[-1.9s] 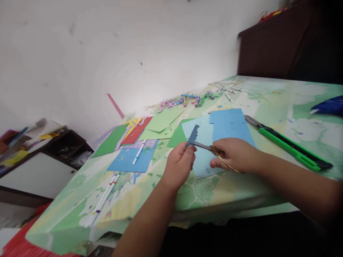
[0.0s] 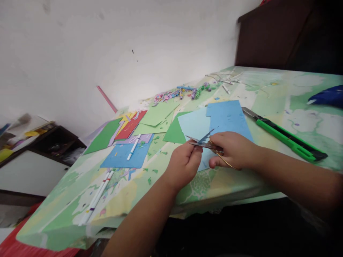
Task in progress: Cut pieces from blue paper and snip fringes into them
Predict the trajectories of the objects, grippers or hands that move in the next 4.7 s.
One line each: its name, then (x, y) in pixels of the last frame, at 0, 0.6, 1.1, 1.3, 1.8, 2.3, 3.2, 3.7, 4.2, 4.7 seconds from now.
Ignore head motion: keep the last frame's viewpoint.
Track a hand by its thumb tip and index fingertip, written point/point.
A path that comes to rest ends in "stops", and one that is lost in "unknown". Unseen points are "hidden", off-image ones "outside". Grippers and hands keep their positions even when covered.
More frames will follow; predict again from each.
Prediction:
fringed blue paper strip: (204, 138) (196, 131) (199, 135) (200, 134) (199, 133) (195, 132) (199, 133) (198, 131) (196, 131) (199, 134)
left hand: (198, 148)/(203, 154) (193, 140)/(196, 151) (196, 144)/(198, 151) (195, 145)/(198, 152) (195, 143)/(198, 152) (195, 143)/(196, 151) (196, 146)/(200, 150) (197, 142)/(199, 150) (192, 142)/(196, 147) (195, 144)/(198, 150)
right hand: (205, 165)/(216, 153) (204, 161)/(216, 153) (205, 163)/(216, 156) (205, 164)/(218, 157) (204, 164)/(218, 156) (204, 161)/(214, 154) (204, 162)/(217, 157) (204, 157)/(216, 155) (205, 163)/(213, 156) (204, 164)/(213, 157)

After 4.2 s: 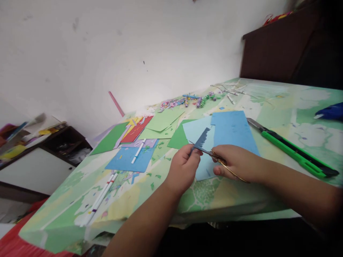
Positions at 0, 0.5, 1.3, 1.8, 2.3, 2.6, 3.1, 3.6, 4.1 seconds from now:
fringed blue paper strip: (202, 139) (204, 142) (207, 143) (201, 140) (204, 147) (206, 146) (207, 144) (205, 139) (208, 141)
left hand: (197, 150)/(201, 156) (199, 152)/(202, 158) (201, 151)/(202, 160) (200, 150)/(203, 161) (202, 154)/(201, 168) (202, 155)/(202, 168) (204, 154)/(206, 161) (202, 151)/(204, 159) (200, 154)/(204, 161)
right hand: (209, 172)/(217, 166) (208, 173)/(217, 166) (207, 171)/(222, 165) (207, 170)/(220, 163) (211, 173)/(220, 165) (209, 172)/(221, 165) (210, 174)/(222, 164) (210, 167)/(224, 161) (211, 171)/(217, 165)

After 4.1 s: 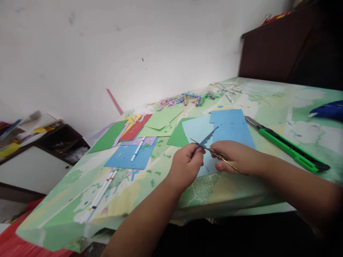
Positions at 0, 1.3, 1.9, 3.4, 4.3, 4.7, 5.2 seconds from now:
right hand: (210, 167)/(216, 161) (212, 175)/(219, 161) (209, 170)/(218, 162) (211, 174)/(218, 165) (213, 174)/(222, 162) (208, 165)/(218, 159) (209, 168)/(214, 162)

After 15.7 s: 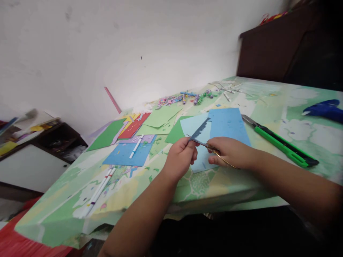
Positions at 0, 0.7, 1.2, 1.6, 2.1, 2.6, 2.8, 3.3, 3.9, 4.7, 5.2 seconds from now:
gold-handled scissors: (210, 148) (210, 147) (211, 147) (210, 149) (209, 148) (211, 149) (210, 147) (216, 155) (210, 144) (208, 147) (210, 149)
fringed blue paper strip: (199, 130) (206, 134) (206, 134) (211, 133) (212, 133) (209, 138) (219, 139) (218, 147) (207, 126) (203, 130) (210, 133)
left hand: (196, 141)/(198, 148) (198, 144)/(201, 152) (199, 143)/(201, 152) (195, 145)/(198, 157) (196, 145)/(200, 152) (198, 147)/(201, 154) (199, 146)/(202, 155) (196, 153)/(201, 147) (190, 142)/(194, 142) (196, 140)/(197, 148) (199, 143)/(198, 152)
right hand: (204, 160)/(213, 155) (204, 163)/(217, 156) (204, 162)/(217, 155) (204, 160)/(212, 155) (204, 159)/(212, 155) (204, 162)/(212, 154) (203, 161)/(207, 149) (214, 173)/(203, 159) (204, 162)/(204, 148) (203, 160)/(212, 156) (205, 163)/(213, 158)

